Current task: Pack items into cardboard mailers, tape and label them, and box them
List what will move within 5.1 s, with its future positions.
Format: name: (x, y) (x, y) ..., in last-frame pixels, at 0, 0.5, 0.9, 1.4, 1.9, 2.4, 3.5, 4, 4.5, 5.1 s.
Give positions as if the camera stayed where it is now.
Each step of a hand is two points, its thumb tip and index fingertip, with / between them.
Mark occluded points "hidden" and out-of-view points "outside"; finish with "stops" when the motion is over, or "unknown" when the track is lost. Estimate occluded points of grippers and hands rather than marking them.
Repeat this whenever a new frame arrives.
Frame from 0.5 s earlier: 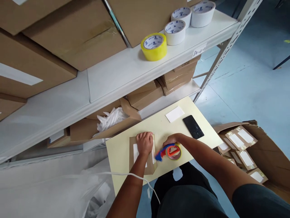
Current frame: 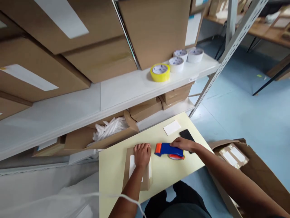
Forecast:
small brown cardboard mailer: (138, 168) (136, 172) (136, 174) (131, 164) (131, 163) (133, 165) stops
orange and blue tape dispenser: (169, 151) (130, 82) (128, 83) (130, 82) stops
white adhesive label: (172, 127) (172, 127) (172, 127) (172, 127) (172, 127) (172, 127) (164, 129) (157, 135) (157, 137) (158, 139)
left hand: (149, 146)/(151, 147) (143, 148)/(147, 148) (137, 151)/(141, 150) (106, 169)/(110, 162) (135, 173)/(133, 161) (166, 139)/(169, 133) (163, 126)/(163, 128) (150, 131)/(150, 133) (148, 137)/(148, 139) (156, 136)/(154, 136)
right hand: (169, 145)/(175, 150) (132, 84)/(131, 80) (130, 92)/(130, 85) (145, 173)/(149, 163) (155, 155)/(156, 150) (173, 134)/(171, 128) (169, 126)/(168, 123) (165, 128)/(162, 129) (162, 128)/(163, 122) (163, 129)/(163, 122)

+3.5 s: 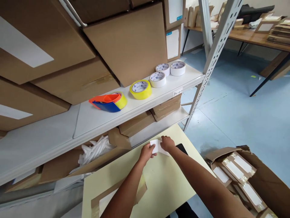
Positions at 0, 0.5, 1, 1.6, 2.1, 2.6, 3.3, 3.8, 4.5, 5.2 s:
white adhesive label: (157, 147) (149, 154) (149, 156) (151, 159) (146, 163) (117, 180) outside outside outside outside
left hand: (155, 144)/(155, 146) (141, 151)/(141, 152) (139, 158)/(139, 160) (148, 156)/(146, 155) (144, 157)/(142, 159) (106, 185)/(107, 185) outside outside outside outside
right hand: (162, 143)/(161, 139) (157, 145)/(155, 146) (155, 146)/(155, 138) (155, 146)/(156, 138) (154, 146)/(155, 138) (151, 146)/(151, 139) outside outside outside outside

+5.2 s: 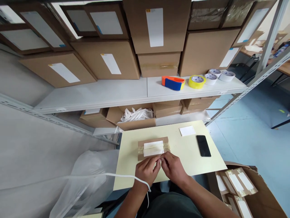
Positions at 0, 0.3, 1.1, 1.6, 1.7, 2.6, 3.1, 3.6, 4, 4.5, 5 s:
white adhesive label: (159, 157) (167, 151) (164, 145) (160, 146) (160, 148) (156, 163) (152, 176) (154, 168) (161, 156) (114, 163) (123, 160)
left hand: (158, 159)/(161, 157) (159, 157)/(162, 158) (159, 151)/(159, 151) (152, 147)/(153, 150) (151, 147)/(151, 150) (156, 157)/(156, 151) (156, 167)/(162, 161) (156, 161)/(157, 158) (154, 157)/(155, 155) (107, 161)/(106, 162) (112, 159)/(117, 160)
right hand: (162, 159)/(160, 162) (163, 158)/(161, 161) (160, 153)/(159, 155) (164, 149)/(166, 143) (166, 147)/(167, 143) (168, 151)/(165, 148) (162, 163)/(163, 166) (162, 165)/(164, 166) (155, 158)/(157, 160) (158, 122)/(159, 124) unknown

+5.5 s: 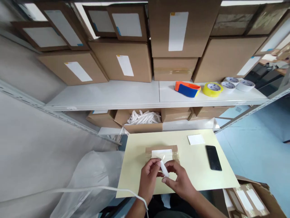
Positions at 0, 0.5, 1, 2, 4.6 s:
small brown cardboard mailer: (162, 156) (162, 156) (162, 156) (162, 156) outside
white adhesive label: (164, 168) (164, 164) (162, 157) (161, 155) outside
left hand: (159, 161)/(160, 161) (156, 164)/(151, 159) (157, 158)/(152, 155) (161, 168)/(164, 155) outside
right hand: (163, 178)/(164, 168) (175, 163)/(172, 164) (170, 157)/(168, 156) (167, 170)/(165, 156) unknown

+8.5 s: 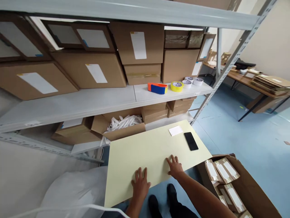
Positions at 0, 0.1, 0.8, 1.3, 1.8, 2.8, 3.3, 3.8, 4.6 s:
small tan book with barcode: hidden hidden hidden hidden hidden (133, 182) (153, 158) (156, 157) (144, 159)
left hand: (146, 183)/(146, 168) (147, 185)/(146, 169) outside outside unknown

